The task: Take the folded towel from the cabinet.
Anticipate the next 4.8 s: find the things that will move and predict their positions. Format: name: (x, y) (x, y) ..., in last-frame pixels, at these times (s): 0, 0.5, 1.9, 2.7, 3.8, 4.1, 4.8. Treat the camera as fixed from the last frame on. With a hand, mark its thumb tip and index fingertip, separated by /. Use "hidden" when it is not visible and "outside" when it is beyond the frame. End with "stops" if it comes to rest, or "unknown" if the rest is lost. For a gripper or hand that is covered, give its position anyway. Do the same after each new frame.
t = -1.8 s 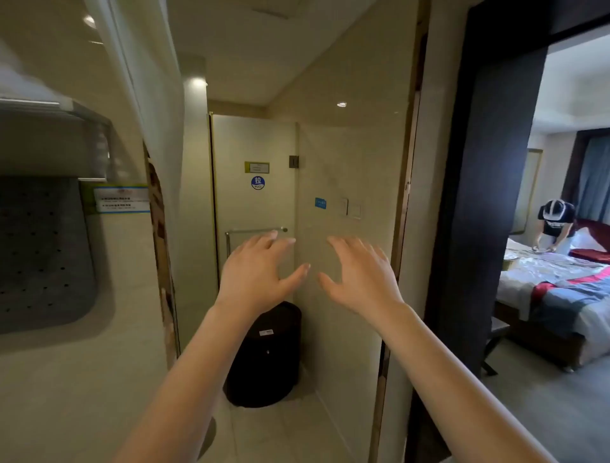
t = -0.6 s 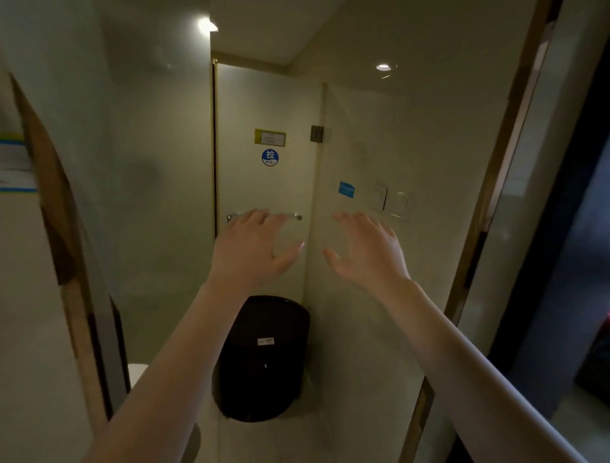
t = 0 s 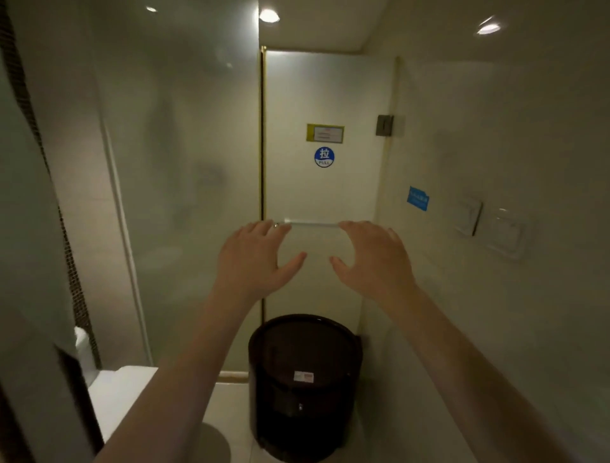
dark curved wooden drawer: (301, 405) (301, 405) (301, 405) (296, 403) (296, 418) (297, 428) (291, 439)
left hand: (303, 253)/(286, 226) (302, 238)/(290, 224) (290, 370)/(284, 354) (291, 392)/(290, 380) (286, 390)/(289, 378) stops
right hand: (330, 254)/(341, 221) (322, 246)/(328, 222) (303, 369)/(309, 352) (298, 402)/(303, 410) (298, 421)/(300, 432) (297, 433)/(300, 445) (293, 436)/(301, 444)

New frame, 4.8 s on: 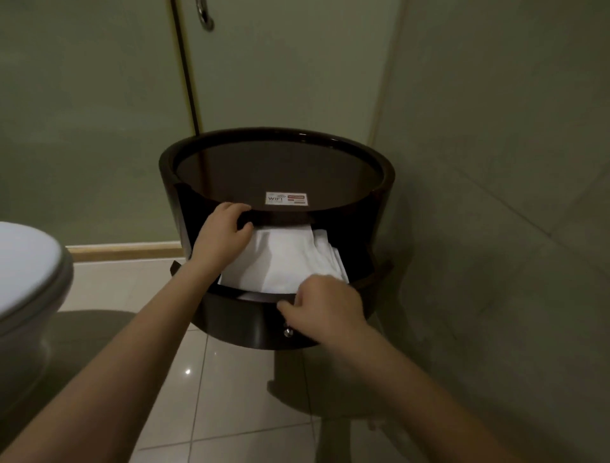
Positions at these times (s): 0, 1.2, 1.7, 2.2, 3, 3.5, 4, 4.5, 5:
dark curved wooden drawer: (272, 305) (286, 305) (286, 305) (286, 305) (286, 305) (286, 305) (286, 305) (273, 292) (275, 275)
white hand towel: (274, 258) (286, 243) (291, 227) (298, 129) (282, 146) (280, 148) stops
stack of folded white towels: (329, 260) (295, 278) (298, 265) (305, 185) (298, 187) (297, 190) (297, 184) stops
left hand: (251, 220)/(247, 201) (272, 238)/(249, 258) (266, 228)/(268, 252) (253, 131)/(264, 156) (264, 145)/(253, 142) (232, 146)/(234, 147) (234, 203)/(237, 192) (234, 205)/(233, 190) (234, 204)/(234, 188)
right hand: (278, 296)/(299, 310) (300, 234)/(309, 251) (313, 230)/(310, 247) (333, 158)/(334, 160) (305, 149)/(312, 151) (312, 153)/(330, 153) (275, 272)/(283, 244) (271, 297)/(272, 280) (271, 263)/(278, 211)

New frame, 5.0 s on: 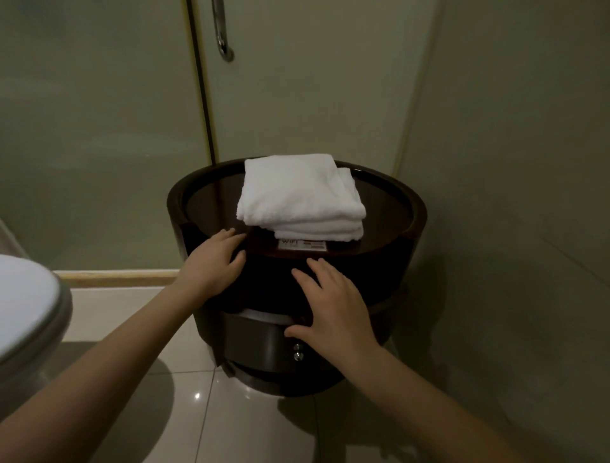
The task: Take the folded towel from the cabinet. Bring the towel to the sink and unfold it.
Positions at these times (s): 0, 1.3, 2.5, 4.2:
dark curved wooden drawer: (286, 329) (298, 298) (298, 298) hidden
white hand towel: (295, 189) (298, 190) (282, 151) hidden
stack of folded white towels: (315, 228) (315, 231) (299, 205) hidden
left hand: (243, 249)/(244, 229) (254, 170)/(257, 190) (244, 125)/(258, 144) unknown
right hand: (281, 326)/(292, 262) (339, 157)/(356, 158) (317, 130)/(306, 139) unknown

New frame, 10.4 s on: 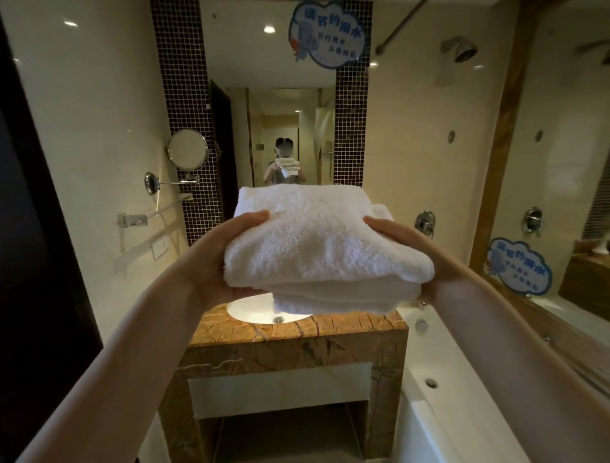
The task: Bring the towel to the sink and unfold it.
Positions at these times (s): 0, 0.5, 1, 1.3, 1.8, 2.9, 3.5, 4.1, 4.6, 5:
white hand towel: (316, 237) (317, 207) (327, 188) (322, 185) (313, 181) (328, 185) (336, 195) (345, 235) (348, 266) (346, 272)
stack of folded white towels: (334, 297) (324, 235) (336, 206) (328, 201) (315, 195) (332, 193) (335, 201) (358, 225) (363, 255) (361, 261)
left hand: (276, 220)/(290, 231) (287, 194)/(295, 205) (306, 177)/(310, 186) (303, 174)/(307, 182) (296, 171)/(302, 178) (317, 179)/(320, 183) (325, 190)/(326, 194) (337, 230)/(334, 236) (341, 262)/(337, 265) (340, 267)/(335, 269)
right hand: (360, 217)/(345, 226) (348, 196)/(339, 206) (350, 180)/(342, 186) (342, 178)/(335, 185) (332, 176)/(327, 181) (342, 181)/(339, 184) (349, 192)/(344, 194) (357, 235)/(354, 237) (358, 265)/(359, 266) (357, 272)/(360, 269)

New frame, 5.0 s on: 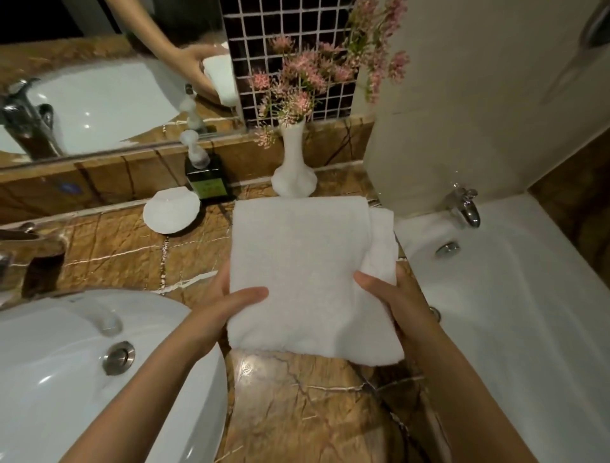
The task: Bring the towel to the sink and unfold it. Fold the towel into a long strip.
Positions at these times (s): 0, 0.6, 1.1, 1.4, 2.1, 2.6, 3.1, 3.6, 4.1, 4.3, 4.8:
white hand towel: (305, 279) (307, 282) (314, 281) (272, 228) (155, 295) outside outside outside outside outside outside
stack of folded white towels: (382, 248) (324, 323) stops
left hand: (271, 299)/(259, 249) (295, 243)/(271, 172) (314, 237)/(317, 214) (266, 174)/(257, 140) outside outside outside outside outside outside outside
right hand: (353, 274)/(363, 248) (349, 277)/(365, 256) (349, 271)/(382, 214) (331, 328)/(321, 268) (244, 230)/(264, 225) outside outside outside outside outside outside

